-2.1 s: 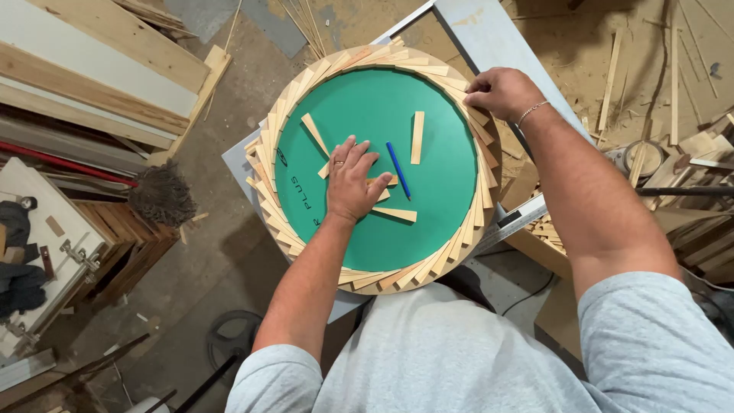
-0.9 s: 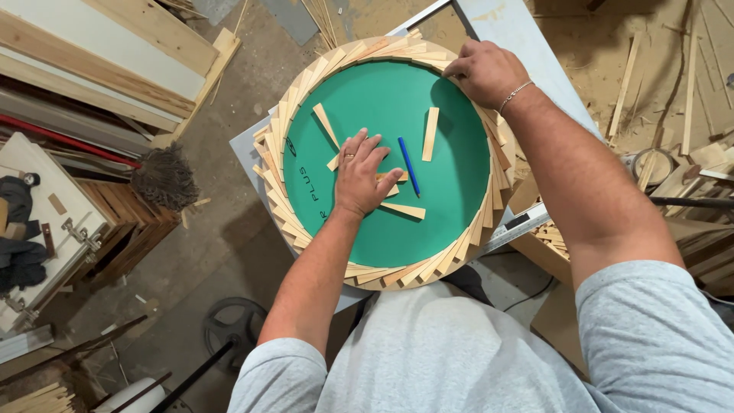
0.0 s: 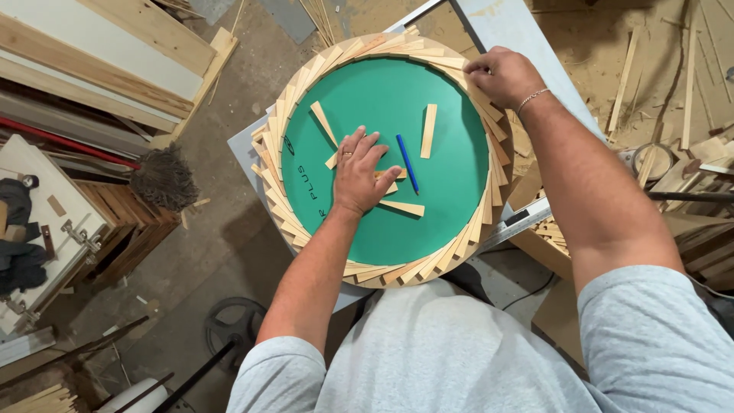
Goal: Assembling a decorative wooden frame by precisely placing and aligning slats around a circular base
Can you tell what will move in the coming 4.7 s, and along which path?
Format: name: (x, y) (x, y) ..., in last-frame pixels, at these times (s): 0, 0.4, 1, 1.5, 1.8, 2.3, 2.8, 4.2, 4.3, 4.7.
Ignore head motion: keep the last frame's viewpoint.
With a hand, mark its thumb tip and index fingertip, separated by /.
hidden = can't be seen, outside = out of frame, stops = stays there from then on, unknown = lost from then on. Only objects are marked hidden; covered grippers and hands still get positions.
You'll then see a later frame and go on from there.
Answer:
left hand: (399, 169)/(386, 150) (398, 169)/(386, 151) (391, 167)/(385, 151) (267, 180)/(271, 157) (235, 211)/(238, 193) (235, 217)/(240, 201) (249, 268)/(251, 256) (349, 348)/(355, 355) (348, 347)/(353, 353) (353, 343)/(357, 349)
right hand: (474, 72)/(466, 73) (473, 75)/(467, 74) (500, 97)/(497, 88) (509, 121)/(502, 105) (510, 115)/(499, 104) (504, 82)/(493, 76) (485, 70)/(476, 74) (515, 100)/(506, 105) stops

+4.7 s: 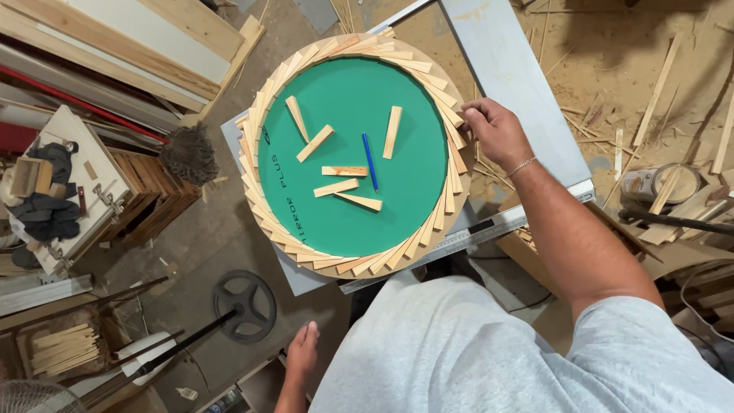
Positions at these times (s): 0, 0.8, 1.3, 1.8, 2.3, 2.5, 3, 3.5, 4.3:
right hand: (470, 111)/(461, 112) (477, 133)/(468, 127) (467, 180)/(469, 173) (468, 172)/(470, 165) (460, 197)/(470, 167) (455, 196)/(469, 167) (449, 214)/(474, 159) (451, 212)/(473, 160) (445, 236)/(476, 180)

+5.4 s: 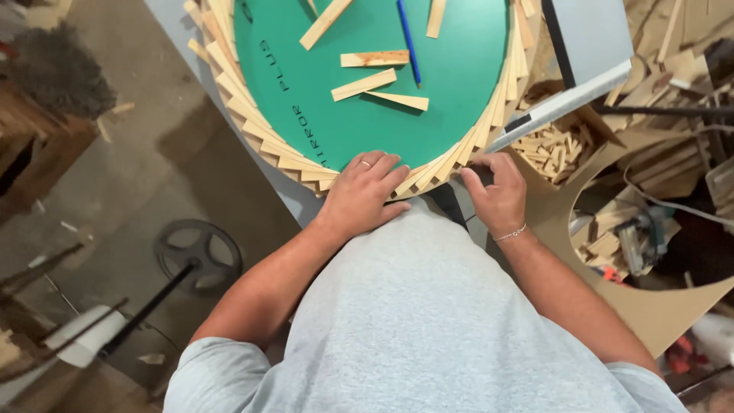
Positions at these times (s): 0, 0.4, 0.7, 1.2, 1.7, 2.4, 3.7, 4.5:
ring of overlapping wooden slats on a round green base: (373, 48) (373, 44) (371, 49) (371, 53) (373, 60) (371, 65) (365, 60) (364, 64)
left hand: (404, 209)/(406, 172) (401, 201)/(405, 174) (403, 201)/(404, 175) (398, 202)/(403, 175) (365, 194)/(360, 166) (350, 208)/(338, 201) (347, 221)/(342, 211) (349, 218)/(342, 202)
right hand: (463, 169)/(475, 162) (431, 188)/(450, 177) (435, 183)/(449, 175) (437, 180)/(449, 176) (414, 210)/(411, 204) (392, 223)/(384, 201) (397, 223)/(392, 199) (394, 226)/(389, 207)

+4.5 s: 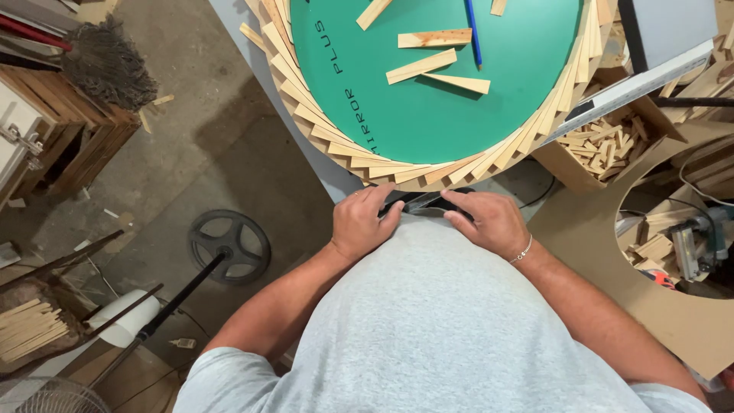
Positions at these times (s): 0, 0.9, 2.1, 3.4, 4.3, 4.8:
ring of overlapping wooden slats on a round green base: (431, 37) (432, 35) (434, 37) (447, 28) stops
left hand: (401, 203)/(395, 187) (383, 205)/(377, 187) (387, 208)/(381, 190) (347, 176)/(329, 149) (311, 148)/(291, 116) (304, 140)/(292, 109)
right hand: (448, 213)/(442, 193) (432, 224)/(421, 190) (433, 224)/(424, 194) (449, 213)/(443, 194) stops

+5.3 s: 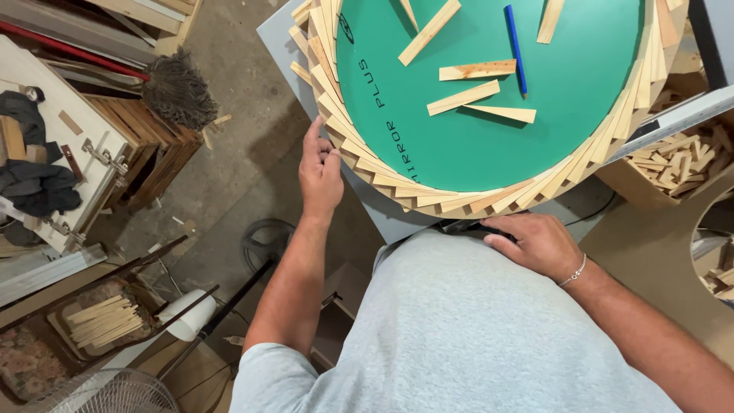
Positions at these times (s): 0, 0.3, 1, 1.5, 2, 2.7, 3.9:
left hand: (332, 153)/(317, 119) (335, 156)/(323, 123) (314, 119)/(312, 92) (313, 115)/(313, 91) (292, 71)/(312, 64) (329, 90)/(316, 73) (313, 43)/(307, 24)

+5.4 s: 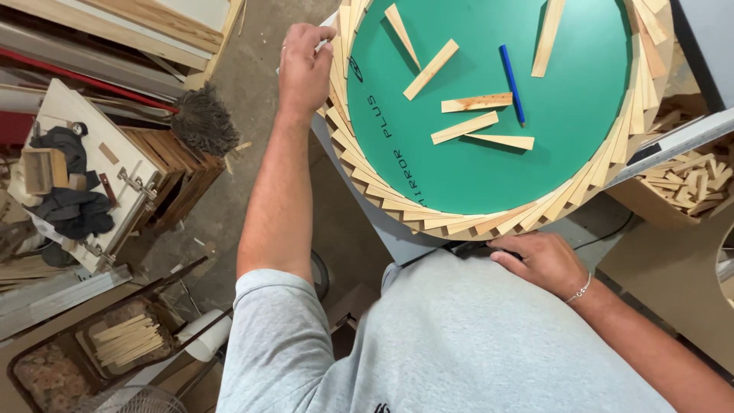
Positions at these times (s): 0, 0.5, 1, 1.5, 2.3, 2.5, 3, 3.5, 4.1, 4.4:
left hand: (326, 47)/(335, 37) (326, 23)/(331, 2) (331, 18)/(345, 3) (319, 15)/outside (320, 105)/(314, 95) (282, 105)/(316, 95) (320, 163)/(339, 153) (345, 194)/(334, 178) (361, 230)/(350, 203) (342, 225)/(336, 194)
right hand: (496, 256)/(493, 248) (495, 258)/(491, 246) (495, 257)/(491, 246) (495, 259)/(491, 247) (549, 256)/(546, 256) (556, 262)/(551, 264) (560, 269)/(553, 269) (603, 237)/(587, 233) (697, 137)/(672, 137) (560, 166)/(548, 153)

